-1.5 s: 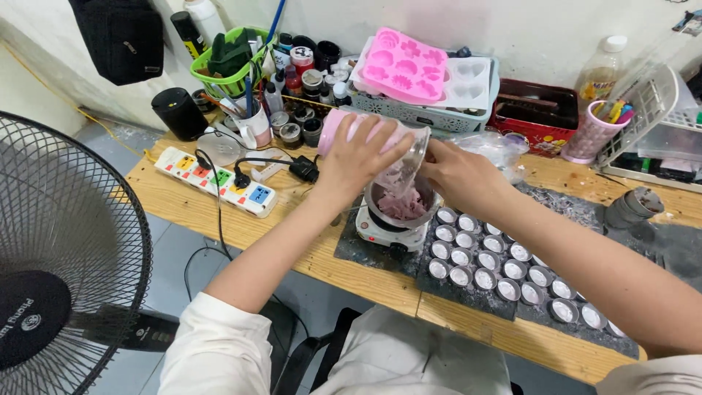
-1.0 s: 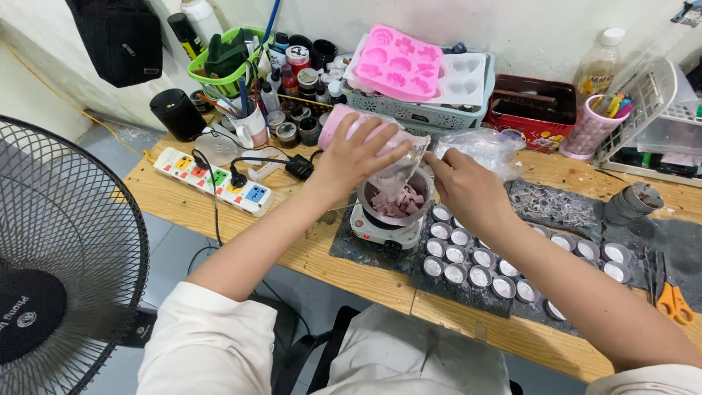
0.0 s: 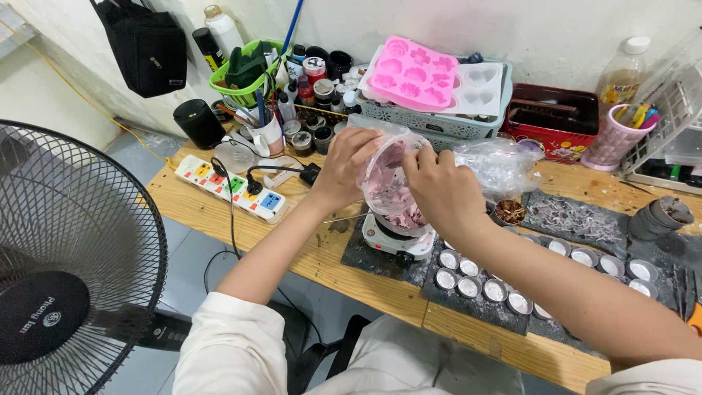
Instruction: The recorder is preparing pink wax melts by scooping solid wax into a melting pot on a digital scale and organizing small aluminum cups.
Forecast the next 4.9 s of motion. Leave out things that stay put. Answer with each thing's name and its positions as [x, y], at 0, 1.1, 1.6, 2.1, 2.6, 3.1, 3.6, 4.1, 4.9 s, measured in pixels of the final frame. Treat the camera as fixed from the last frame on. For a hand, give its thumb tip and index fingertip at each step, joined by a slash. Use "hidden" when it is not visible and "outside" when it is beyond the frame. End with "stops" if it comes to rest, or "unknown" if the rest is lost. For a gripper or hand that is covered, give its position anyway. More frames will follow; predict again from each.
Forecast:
clear plastic beaker of pink wax: [388, 173] [386, 175] [392, 173] [385, 162] [379, 155] [378, 152] [393, 165] [405, 176] [404, 180]
metal spoon: [397, 161] hidden hidden hidden [413, 175] [414, 181] [408, 164] [409, 159] [402, 167]
left hand: [389, 176]/[377, 144] [385, 192]/[402, 159] [391, 180]/[413, 168] [387, 171]/[407, 161] [380, 171]/[388, 146] [383, 173]/[389, 144] [397, 191]/[379, 137] [410, 188]/[388, 145] [410, 190]/[391, 148]
right hand: [426, 174]/[422, 160] [419, 191]/[413, 181] [418, 202]/[415, 193] [416, 194]/[413, 187] [450, 184]/[435, 162] [455, 200]/[442, 178] [440, 180]/[438, 172] [423, 172]/[424, 166] [400, 174]/[409, 177]

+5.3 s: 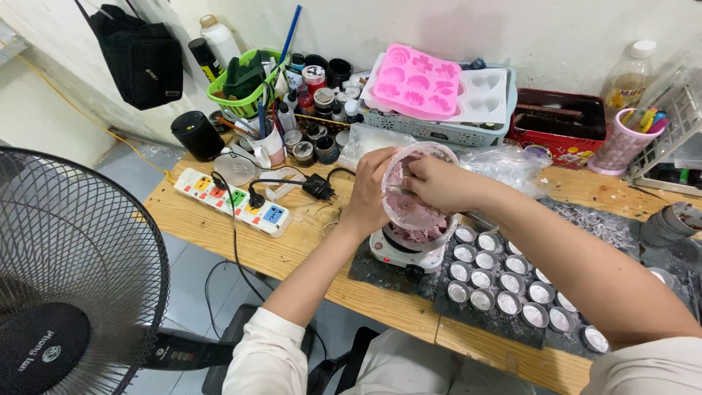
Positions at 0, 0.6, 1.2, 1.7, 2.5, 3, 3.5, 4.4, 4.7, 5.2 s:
clear plastic beaker of pink wax: [411, 187] [410, 169] [375, 151] [377, 163] [401, 179] [407, 191] [408, 189] [409, 185] [395, 160] [407, 171]
metal spoon: [399, 188] [407, 179] [420, 185] [435, 171] [408, 176] [403, 182] hidden hidden [420, 173] [410, 169]
left hand: [417, 197]/[398, 156] [416, 198]/[397, 143] [373, 179]/[355, 129] [386, 188]/[359, 136] [407, 196]/[389, 154] [412, 195]/[393, 161] [390, 200]/[406, 162] [413, 207]/[408, 155] [408, 177]/[400, 145] [414, 184]/[402, 145]
right hand: [407, 184]/[410, 189] [407, 183]/[407, 196] [443, 197]/[440, 184] [454, 175]/[457, 170] [426, 190]/[422, 181] [409, 193]/[411, 193] [407, 194]/[401, 194] [406, 194]/[402, 189] [425, 178]/[443, 179] [417, 178]/[429, 172]

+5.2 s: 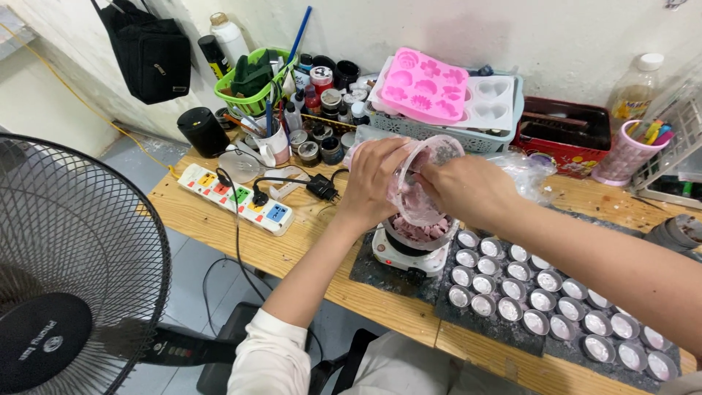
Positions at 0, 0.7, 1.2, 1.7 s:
clear plastic beaker of pink wax: [411, 176] [385, 158] [388, 157] [381, 162]
metal spoon: [415, 173] [422, 169] [440, 166] [424, 190]
left hand: [418, 189]/[408, 149] [392, 168]/[402, 149] [396, 168]/[419, 160] [383, 169]/[395, 150]
right hand: [421, 183]/[434, 177] [457, 176]/[452, 158] [468, 191]/[459, 163] [467, 200]/[461, 175]

